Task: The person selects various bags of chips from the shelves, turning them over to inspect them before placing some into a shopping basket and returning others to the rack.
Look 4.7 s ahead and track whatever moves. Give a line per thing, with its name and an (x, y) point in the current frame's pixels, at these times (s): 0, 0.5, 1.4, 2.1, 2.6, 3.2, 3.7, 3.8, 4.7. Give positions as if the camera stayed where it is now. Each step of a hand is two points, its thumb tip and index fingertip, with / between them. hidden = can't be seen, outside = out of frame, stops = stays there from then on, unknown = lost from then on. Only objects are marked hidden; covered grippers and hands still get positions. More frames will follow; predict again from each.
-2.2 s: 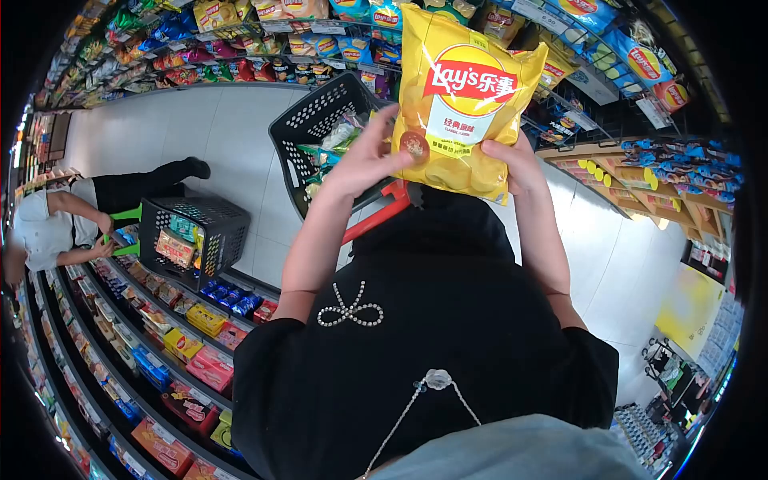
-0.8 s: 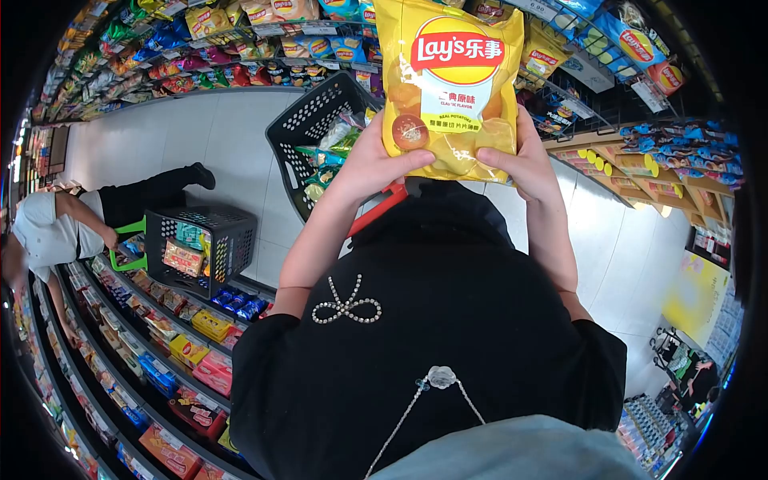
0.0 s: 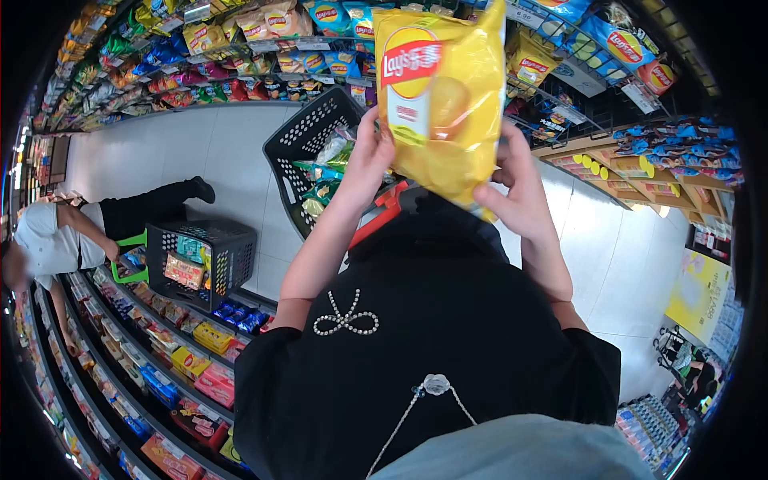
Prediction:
yellow Lay's classic chip bag: (442, 106) (412, 123) (386, 122) (469, 101) hidden hidden hidden hidden hidden
left hand: (387, 135)/(386, 104) (411, 134)/(470, 156) (411, 142)/(439, 138) (447, 160)/(413, 107) unknown
right hand: (472, 188)/(484, 125) (449, 182)/(451, 134) (475, 167)/(492, 114) (485, 154)/(515, 114) unknown

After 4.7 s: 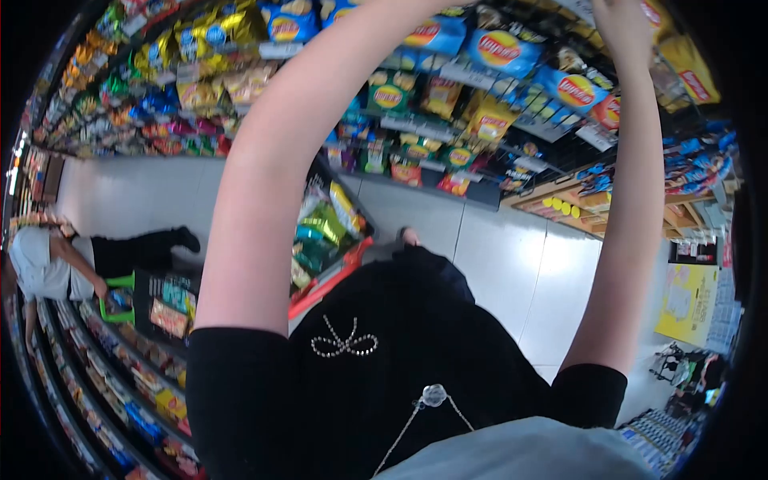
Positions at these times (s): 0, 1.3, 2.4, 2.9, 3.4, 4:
yellow and black Lay's wavy chip bag: (346, 209) (346, 209) (353, 223) (329, 208) (333, 206) (369, 214)
black shopping basket with red handle: (322, 230) (297, 248) (307, 230) (298, 233) stops
left hand: outside (335, 281)/(332, 282) (373, 247)/(367, 254) (328, 231)/(332, 233) (305, 250)/(319, 238) (316, 257)/(318, 254)
right hand: outside (345, 298)/(353, 297) (352, 300)/(353, 304) (352, 275)/(351, 272) (381, 216)/(382, 210) (378, 246)/(387, 211)

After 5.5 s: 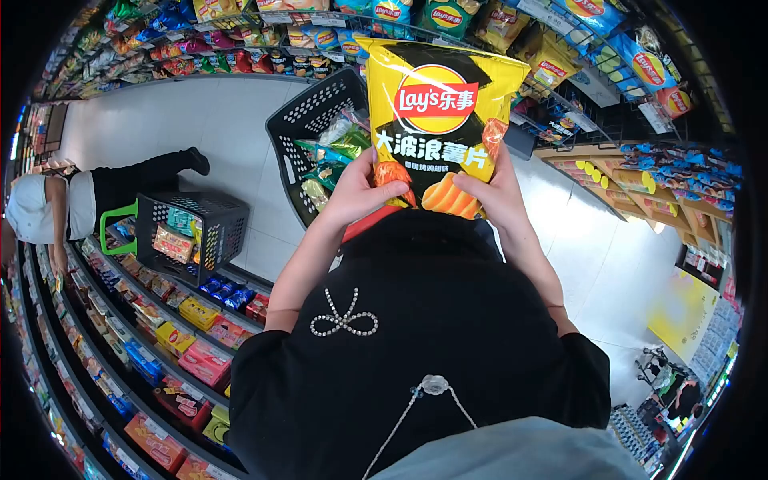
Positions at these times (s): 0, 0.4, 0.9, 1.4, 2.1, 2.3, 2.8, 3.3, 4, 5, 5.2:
yellow and black Lay's wavy chip bag: (437, 130) (438, 130) (444, 141) (439, 137) (465, 156) (447, 179) (468, 178) (585, 150) (637, 129) (587, 107) (572, 110)
left hand: (405, 185)/(400, 153) (406, 185)/(398, 152) (412, 196)/(405, 155) (410, 198)/(400, 153) (427, 208)/(413, 164) (418, 228)/(422, 187) (433, 198)/(438, 171) (551, 163)/(558, 136) (616, 155)/(613, 115) (584, 148)/(579, 117) (567, 142)/(553, 114)
right hand: (456, 175)/(474, 129) (453, 178)/(471, 133) (461, 182)/(473, 143) (458, 177)/(471, 139) (469, 201)/(478, 157) (466, 214)/(475, 172) (511, 213)/(523, 148) (610, 180)/(612, 150) (657, 157)/(655, 128) (604, 142)/(601, 109) (595, 143)/(589, 111)

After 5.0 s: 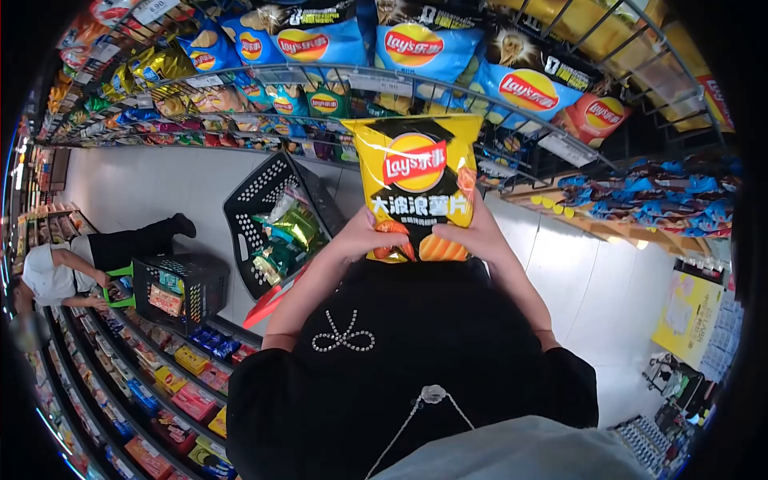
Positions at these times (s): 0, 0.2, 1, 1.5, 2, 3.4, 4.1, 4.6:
yellow and black Lay's wavy chip bag: (418, 188) (405, 195) (363, 242) (351, 243) (375, 219) (394, 195) (358, 181) (342, 186)
left hand: (407, 242)/(410, 202) (394, 235)/(391, 202) (342, 241)/(352, 217) (343, 259)/(344, 229) (352, 266)/(350, 215) (364, 254)/(352, 218) (316, 251)/(307, 216) (301, 254)/(290, 224)
right hand: (435, 227)/(451, 178) (421, 233)/(437, 185) (383, 269)/(387, 213) (369, 263)/(372, 214) (380, 240)/(392, 202) (387, 254)/(412, 209) (357, 242)/(381, 199) (338, 241)/(364, 201)

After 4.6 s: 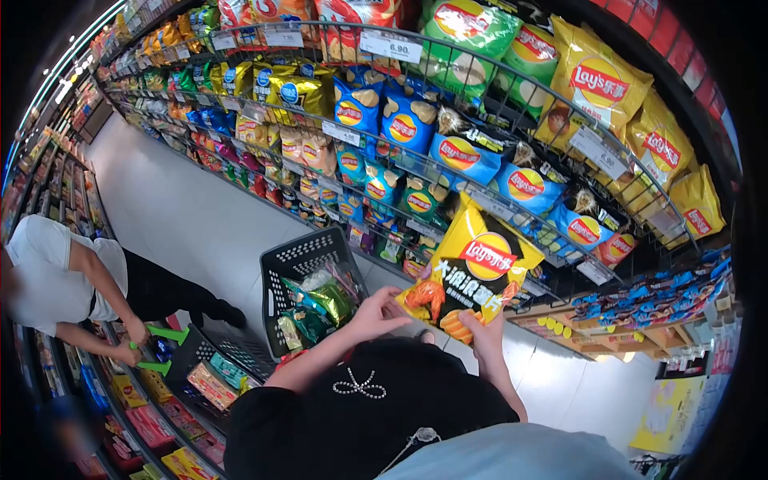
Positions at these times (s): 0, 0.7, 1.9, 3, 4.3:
yellow and black Lay's wavy chip bag: (473, 274) (503, 268) (600, 316) (484, 274) (429, 236)
black shopping basket with red handle: (314, 295) (315, 295) (284, 262) (281, 259) (265, 247)
left hand: (406, 322)/(400, 294) (356, 348)/(336, 346) (314, 249)/(295, 248) (312, 243)/(294, 242) (301, 237)/(289, 240)
right hand: (461, 315)/(482, 289) (483, 306)/(501, 289) (587, 344)/(584, 328) (484, 297)/(493, 282) (424, 272)/(441, 251)

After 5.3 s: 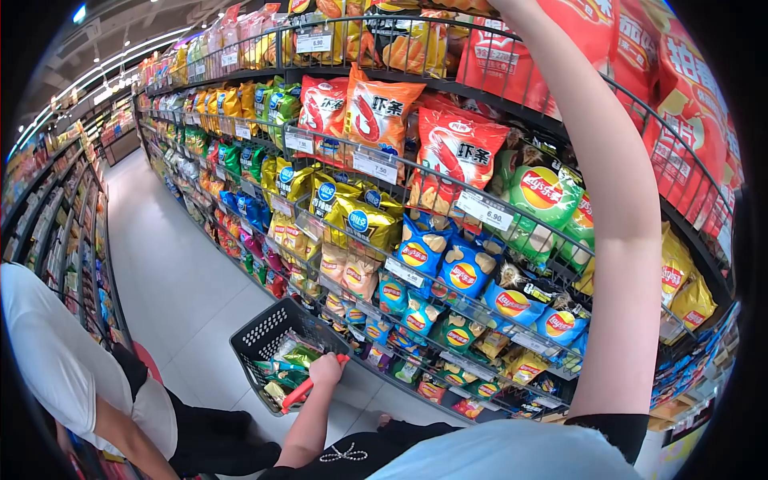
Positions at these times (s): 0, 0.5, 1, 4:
yellow and black Lay's wavy chip bag: (450, 6) (413, 13) (418, 15) (405, 19)
black shopping basket with red handle: (286, 355) (289, 348) (291, 347) (299, 277)
left hand: (346, 363)/(332, 364) (346, 363)/(332, 362) (346, 362)/(331, 363) outside
right hand: outside outside (409, 5)/(421, 8) outside

